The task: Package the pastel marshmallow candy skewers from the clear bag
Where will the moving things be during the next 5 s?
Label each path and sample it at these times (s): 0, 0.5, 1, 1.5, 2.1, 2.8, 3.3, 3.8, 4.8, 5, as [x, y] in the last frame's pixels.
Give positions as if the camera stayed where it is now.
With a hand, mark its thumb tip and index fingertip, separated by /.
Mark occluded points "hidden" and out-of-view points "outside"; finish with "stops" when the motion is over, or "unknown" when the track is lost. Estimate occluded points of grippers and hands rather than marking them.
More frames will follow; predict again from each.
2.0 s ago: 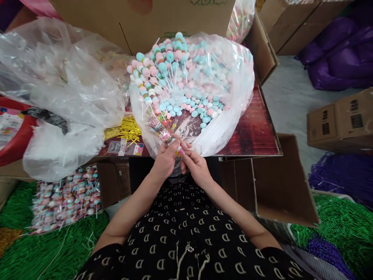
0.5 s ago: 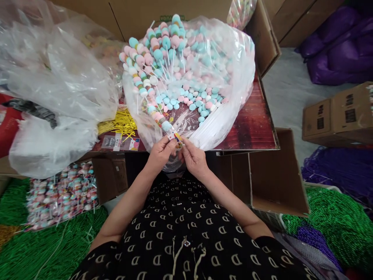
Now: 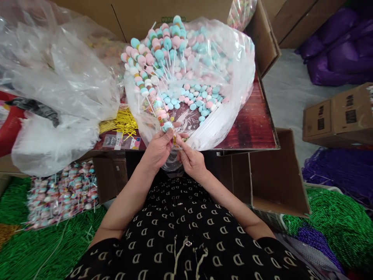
marshmallow skewer in printed clear wrapper: [166, 123] [161, 123] [169, 131] [136, 129] [95, 137] [106, 127] [132, 123] [130, 122] [142, 119] [141, 118]
gold twist tie: hidden hidden hidden hidden hidden [126, 127] [131, 131] [136, 135] [146, 135] [145, 134]
left hand: [175, 124]/[179, 129] [174, 129]/[173, 141] [175, 140]/[176, 144] [135, 140]/[142, 148] [101, 138]/[109, 146] [114, 132]/[121, 142] unknown
right hand: [180, 151]/[172, 140] [188, 140]/[178, 141] [167, 128]/[167, 124] [128, 131]/[134, 129] [131, 123]/[134, 126] [124, 124]/[126, 127] [137, 136]/[138, 138] [139, 136]/[139, 138] [146, 132]/[152, 138] [147, 132]/[148, 136]

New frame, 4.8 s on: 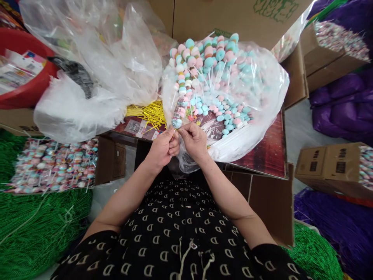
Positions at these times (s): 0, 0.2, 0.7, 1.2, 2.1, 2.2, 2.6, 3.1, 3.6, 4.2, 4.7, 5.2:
marshmallow skewer in printed clear wrapper: [179, 115] [178, 114] [179, 113] [177, 114] [200, 147] [202, 146] [283, 191] hidden hidden hidden hidden hidden
gold twist tie: [177, 131] [176, 130] [176, 130] [180, 127] [199, 135] [204, 137] hidden hidden hidden hidden hidden hidden
clear printed candy wrapper: [147, 131] [147, 131] [147, 131] [147, 131] [147, 131] [147, 131] [147, 131] [157, 134] [159, 128] [176, 121] [191, 126] [206, 134]
left hand: [173, 119]/[175, 138] [174, 118]/[175, 135] [178, 121]/[177, 125] [160, 106]/[175, 126] [192, 151]/[203, 152] [195, 154]/[207, 156] [147, 131]/[144, 126] [153, 136]/[150, 133] [153, 127]/[152, 129] [175, 124]/[171, 127] [191, 134]/[186, 128] [190, 132]/[181, 140]
right hand: [177, 128]/[179, 135] [178, 128]/[176, 132] [181, 131]/[179, 135] [185, 126]/[186, 131] [203, 132]/[201, 137] [209, 133]/[205, 140] [288, 187]/[288, 187] unknown

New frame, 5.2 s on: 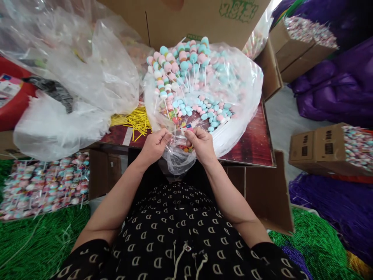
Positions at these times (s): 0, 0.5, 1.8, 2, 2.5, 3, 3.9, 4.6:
clear printed candy wrapper: [178, 135] [184, 138] [153, 104] [154, 104] [146, 106] [144, 109] [163, 124] [171, 135]
pastel marshmallow skewer: hidden hidden hidden hidden hidden [189, 122] [193, 138] [188, 138]
left hand: [173, 134]/[166, 143] [177, 140]/[174, 144] [159, 120]/[155, 131] [153, 116]/[150, 130] [145, 116]/[145, 129] [146, 117]/[144, 128] [155, 128]/[152, 135] [175, 133]/[174, 124]
right hand: [184, 129]/[188, 139] [188, 130]/[191, 140] [182, 97]/[179, 102] [191, 69]/[191, 70] [200, 73]/[196, 78] [210, 137]/[205, 138] [216, 150]/[212, 149] [211, 150]/[207, 151]

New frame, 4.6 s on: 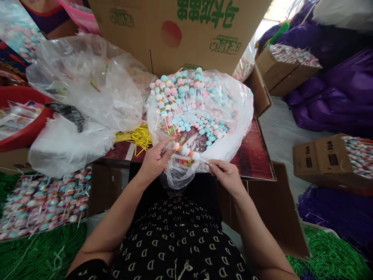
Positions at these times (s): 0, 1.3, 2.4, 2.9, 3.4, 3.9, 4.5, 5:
clear printed candy wrapper: [169, 153] [168, 147] [171, 155] [168, 159] [181, 168] [183, 169] [192, 151] [194, 142]
pastel marshmallow skewer: [188, 152] [175, 135] [187, 140] [195, 150] [198, 156] [197, 156] [228, 149] [226, 153]
left hand: [174, 148]/[174, 139] [159, 136]/[162, 132] [162, 143]/[163, 150] [172, 142]/[170, 144] [192, 148]/[192, 143] [191, 148]/[191, 141] [200, 136]/[199, 137] [200, 127]/[200, 127]
right hand: [209, 164]/[206, 165] [178, 155]/[176, 156] [184, 156]/[184, 161] [196, 164]/[195, 172] [204, 170]/[197, 173] [203, 169]/[196, 173] [229, 164]/[222, 164] [228, 165]/[219, 167]

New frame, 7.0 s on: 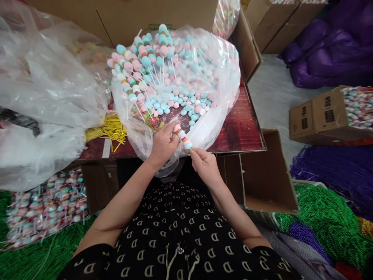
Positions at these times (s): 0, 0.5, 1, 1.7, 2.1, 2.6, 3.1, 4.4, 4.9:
clear printed candy wrapper: hidden hidden [173, 147] [163, 144] [170, 142] [168, 146] [164, 146] [169, 147] [170, 146]
pastel marshmallow skewer: [184, 138] [181, 140] [183, 130] [184, 124] [192, 119] [190, 116] [188, 114] [182, 124] [173, 125]
pink marshmallow piece: [177, 128] [177, 130] [179, 116] [183, 105] [194, 105] [191, 99] [188, 96] [179, 107] [167, 109]
left hand: [173, 134]/[181, 122] [173, 135]/[180, 124] [168, 128]/[168, 110] [150, 130]/[151, 115] [152, 139]/[154, 129] [159, 139]/[158, 145] [148, 134]/[149, 143] [154, 136]/[154, 144] [159, 140]/[159, 145]
right hand: [189, 151]/[182, 154] [182, 151]/[177, 156] [184, 143]/[181, 146] [175, 139]/[180, 143] [188, 131]/[180, 132] [176, 135]/[181, 140] [180, 133]/[178, 138] [177, 144]/[180, 146] [169, 149]/[171, 147]

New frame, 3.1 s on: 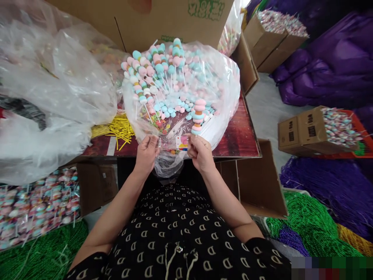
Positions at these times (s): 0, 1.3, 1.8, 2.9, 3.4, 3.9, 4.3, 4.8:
clear printed candy wrapper: [173, 146] [176, 148] [178, 147] [169, 139] [169, 142] [170, 138] [170, 136] [171, 131]
pastel marshmallow skewer: [198, 119] [191, 127] [182, 128] [196, 148] [197, 149] [195, 150] [193, 148] [191, 145]
pink marshmallow piece: [200, 103] [190, 112] [178, 113] [186, 137] [184, 143] [182, 147] [179, 144] [180, 138]
left hand: [160, 134]/[157, 143] [164, 137]/[161, 145] [168, 141]/[166, 146] [160, 128]/[152, 140] [160, 130]/[153, 139] unknown
right hand: [190, 135]/[185, 140] [186, 145]/[187, 148] [177, 150]/[178, 148] [203, 158]/[204, 170] [206, 157]/[208, 163] [208, 153]/[205, 154] [207, 153]/[203, 153] [201, 154]/[200, 155]

